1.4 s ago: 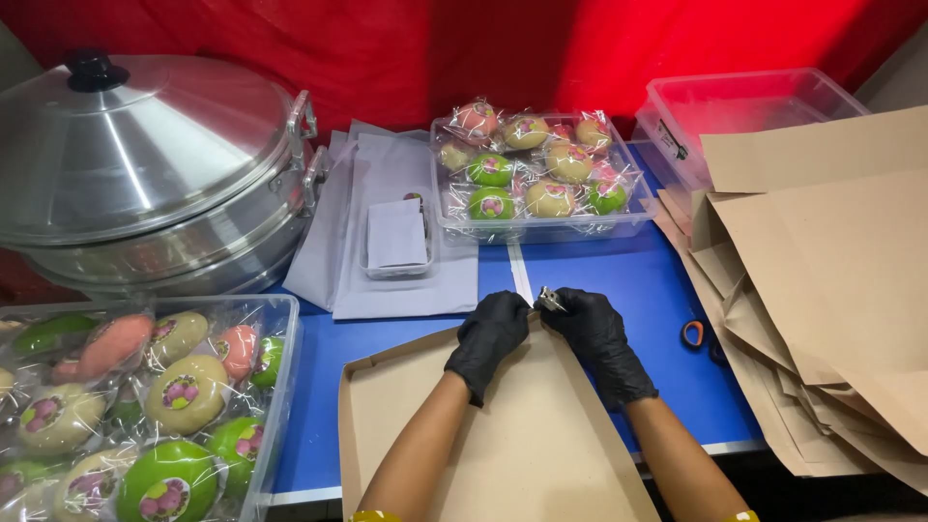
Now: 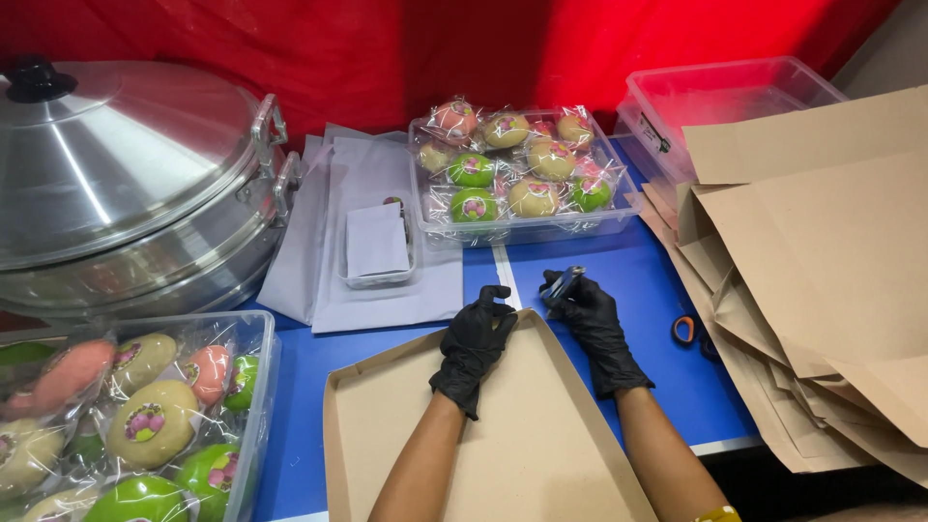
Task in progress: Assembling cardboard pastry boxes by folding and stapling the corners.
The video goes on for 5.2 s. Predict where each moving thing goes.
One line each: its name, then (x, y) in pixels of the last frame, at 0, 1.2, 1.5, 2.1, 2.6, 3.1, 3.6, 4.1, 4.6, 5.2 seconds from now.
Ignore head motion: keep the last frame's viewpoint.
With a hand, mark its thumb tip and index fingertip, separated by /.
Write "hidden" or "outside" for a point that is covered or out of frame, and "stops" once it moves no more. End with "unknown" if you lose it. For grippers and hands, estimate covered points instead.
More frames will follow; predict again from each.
small red metal stapler: (561, 286) hidden hidden (530, 311) (535, 309) (575, 292) (553, 292) (535, 299) stops
left hand: (516, 313)/(509, 298) (521, 322)/(512, 316) (522, 320)/(512, 311) (522, 322)/(511, 317) (523, 324)/(516, 314) (526, 322)/(521, 308) (522, 324)/(520, 298) (519, 323)/(515, 304) (536, 330)/(520, 280) (542, 323)/(535, 284)
right hand: (545, 299)/(551, 279) (520, 299)/(521, 288) (520, 308)/(526, 305) (520, 317)/(530, 314) (524, 325)/(532, 313) (574, 306)/(581, 301) (539, 310)/(533, 293) (526, 314)/(524, 312) (525, 309)/(529, 310) (532, 307)/(531, 311)

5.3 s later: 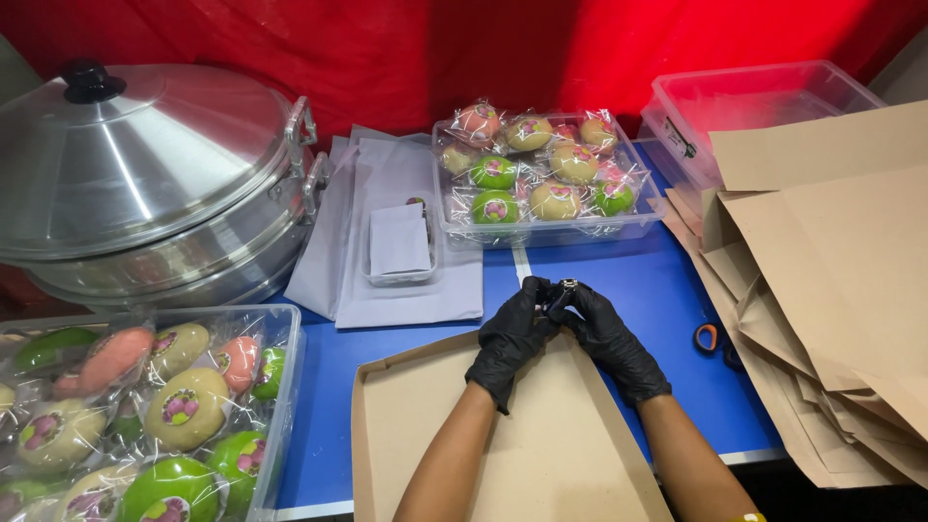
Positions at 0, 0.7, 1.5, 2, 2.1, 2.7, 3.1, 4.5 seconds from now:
shallow cardboard box tray: (509, 464) (509, 463) (491, 428) (499, 440) (501, 445) (514, 451) (522, 443) (587, 450)
small red metal stapler: (561, 296) (559, 299) (612, 278) (611, 289) stops
left hand: (560, 321)/(554, 286) (556, 316)/(550, 301) (465, 304)/(482, 263) (395, 333)/(393, 302) (399, 340)/(399, 313) (562, 307)/(563, 303) (528, 285)/(539, 277) (495, 312)/(489, 310)
right hand: (549, 308)/(549, 312) (550, 315)/(553, 313) (603, 293)/(611, 279) (601, 303)/(612, 295) (599, 298)/(611, 285) (570, 325)/(570, 323) (539, 306)/(547, 297) (602, 312)/(619, 303)

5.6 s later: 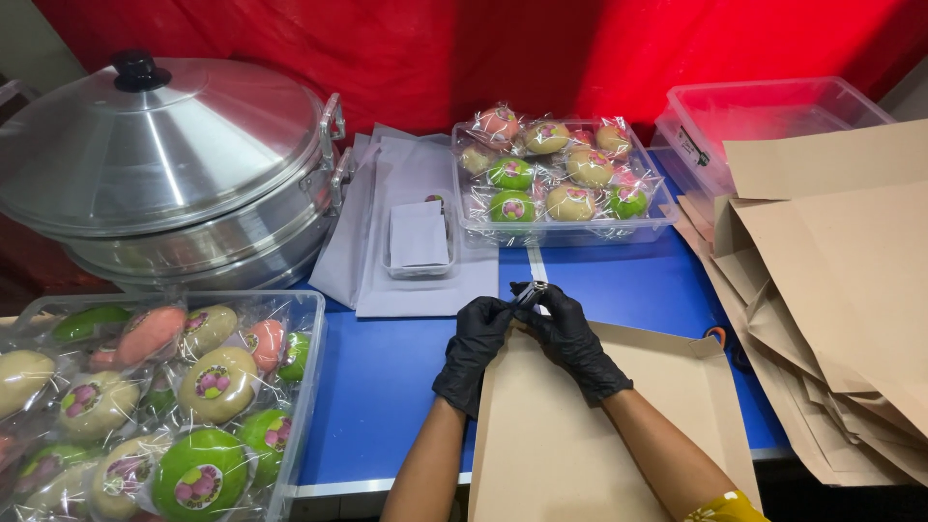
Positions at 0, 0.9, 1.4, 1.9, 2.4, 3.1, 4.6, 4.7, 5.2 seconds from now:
shallow cardboard box tray: (609, 442) (608, 442) (612, 444) (597, 441) (565, 451) (569, 447) (519, 443) (521, 445) (530, 445)
small red metal stapler: (528, 297) (527, 295) (525, 293) (611, 250) (635, 293) (641, 302) stops
left hand: (509, 309)/(506, 308) (519, 331)/(513, 295) (515, 320)/(518, 308) (495, 322)/(499, 314) (499, 335)/(495, 322) (558, 312)/(562, 302) (576, 321)/(574, 286) (581, 320)/(573, 306) (573, 318)/(575, 318)
right hand: (510, 311)/(517, 301) (504, 309)/(509, 305) (500, 311)/(516, 311) (590, 254)/(595, 237) (629, 321)/(641, 319) (579, 313)/(575, 305) (578, 324)/(579, 304) (578, 323)/(582, 301) (585, 320)/(584, 308)

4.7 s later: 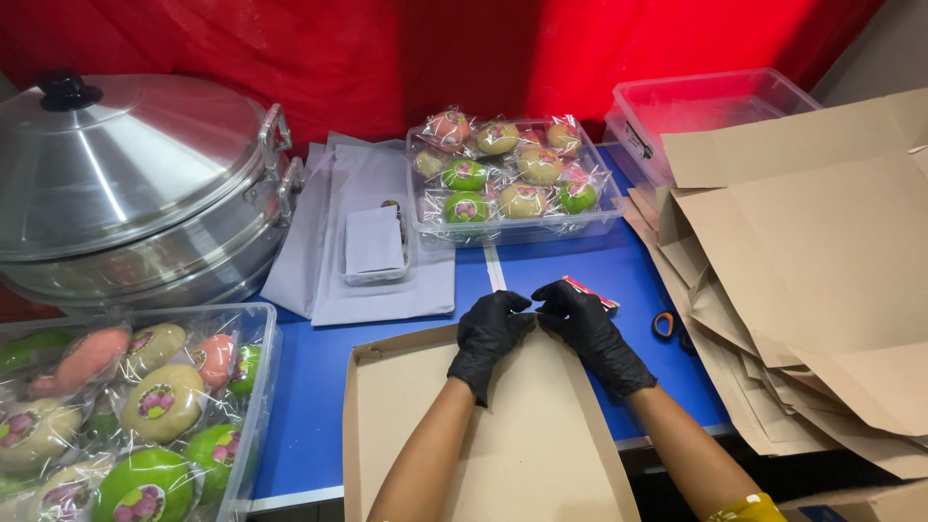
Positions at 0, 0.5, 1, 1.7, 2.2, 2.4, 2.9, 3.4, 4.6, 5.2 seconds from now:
small red metal stapler: (592, 294) (592, 294) (592, 294) (585, 294) (570, 281) (552, 296) (541, 290) (544, 290) (538, 295) (533, 301)
left hand: (535, 314)/(528, 301) (527, 313)/(530, 313) (538, 316)/(534, 317) (528, 319)/(516, 318) (527, 318)/(514, 321) (522, 319)/(517, 318) (522, 320)/(520, 315) (523, 321)/(513, 295) (535, 322)/(512, 272) (540, 321)/(529, 292)
right hand: (533, 317)/(535, 296) (539, 314)/(537, 303) (541, 324)/(540, 317) (578, 312)/(599, 304) (548, 285)/(550, 263) (535, 309)/(535, 296) (528, 304)/(530, 300) (527, 305)/(530, 296) (526, 311)/(530, 307) (521, 311)/(529, 310)

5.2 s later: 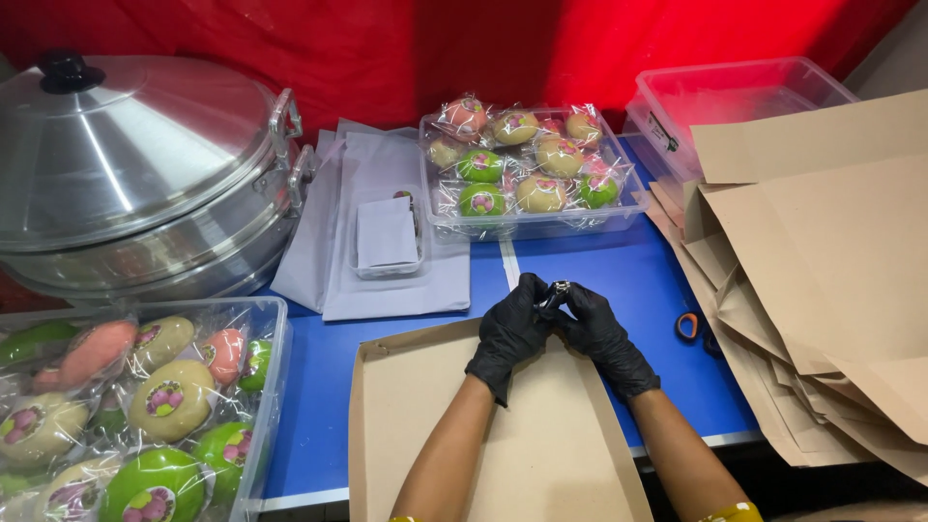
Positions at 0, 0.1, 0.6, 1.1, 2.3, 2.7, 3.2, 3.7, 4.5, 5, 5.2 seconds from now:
shallow cardboard box tray: (487, 439) (491, 438) (492, 440) (492, 437) (496, 435) (495, 437) (499, 442) (496, 446) (528, 404) (559, 372) (543, 367)
small red metal stapler: (552, 297) (554, 296) (558, 291) (560, 292) (605, 270) (604, 269) (598, 275) (608, 290) stops
left hand: (559, 318)/(548, 287) (559, 313)/(549, 290) (529, 322)/(534, 287) (533, 321)/(538, 290) (543, 323)/(543, 296) (545, 322)/(553, 291) (434, 302)/(429, 277) (380, 402)/(353, 423) (405, 223)/(398, 228) (416, 321)/(416, 310) (414, 357)/(409, 330)
right hand: (539, 307)/(548, 307) (544, 307)/(551, 306) (542, 307)/(550, 307) (545, 307)/(553, 301) (614, 269)/(598, 256) (610, 265)/(591, 252) (592, 291)/(597, 262) (568, 344)/(581, 327) (613, 283)/(616, 276) (653, 296)/(653, 294) (647, 289)/(648, 289)

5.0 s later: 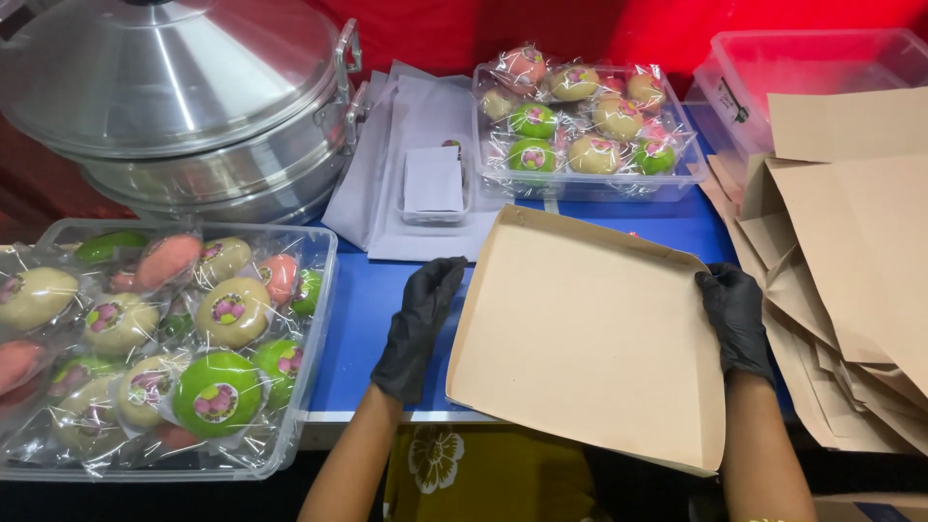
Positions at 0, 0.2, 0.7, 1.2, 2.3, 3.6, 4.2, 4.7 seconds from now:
shallow cardboard box tray: (592, 339) (581, 331) (522, 321) (508, 290) (511, 220) (864, 90) stops
large unfolded cardboard box blank: (892, 239) (892, 239) outside outside (559, 385) (535, 335) (537, 344) (542, 338)
left hand: (461, 272)/(462, 262) (460, 304)/(454, 280) (424, 314)/(419, 300) (410, 307)/(402, 292) (439, 246)/(406, 225) (391, 237)/(385, 226) (388, 244)/(381, 235) (385, 249)/(369, 232)
right hand: (702, 274)/(700, 272) (697, 266)/(697, 267) (778, 242)/(817, 205) (799, 234)/(807, 212) (604, 447)/(592, 423) (882, 148)/(889, 138) (850, 208)/(869, 213) (803, 216)/(851, 192)

